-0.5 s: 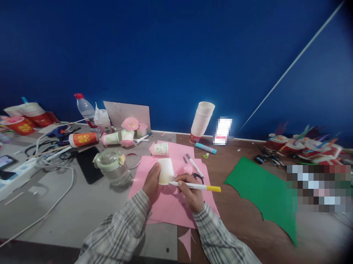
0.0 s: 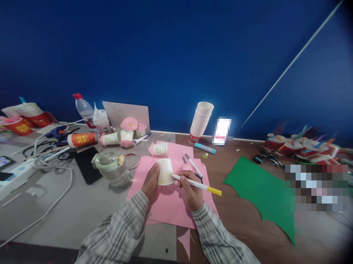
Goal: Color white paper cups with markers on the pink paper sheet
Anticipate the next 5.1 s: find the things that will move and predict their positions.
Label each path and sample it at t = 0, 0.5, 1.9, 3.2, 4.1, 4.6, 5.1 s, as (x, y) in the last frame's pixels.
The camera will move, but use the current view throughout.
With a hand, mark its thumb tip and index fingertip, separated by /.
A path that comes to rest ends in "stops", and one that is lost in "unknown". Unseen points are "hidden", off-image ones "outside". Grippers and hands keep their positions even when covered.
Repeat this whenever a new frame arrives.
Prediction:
right hand: (182, 176)/(178, 177) (182, 176)/(178, 177) (180, 178)/(177, 178) (175, 184)/(172, 183) (179, 182)/(175, 183) (179, 181)/(175, 181) (181, 179)/(177, 181)

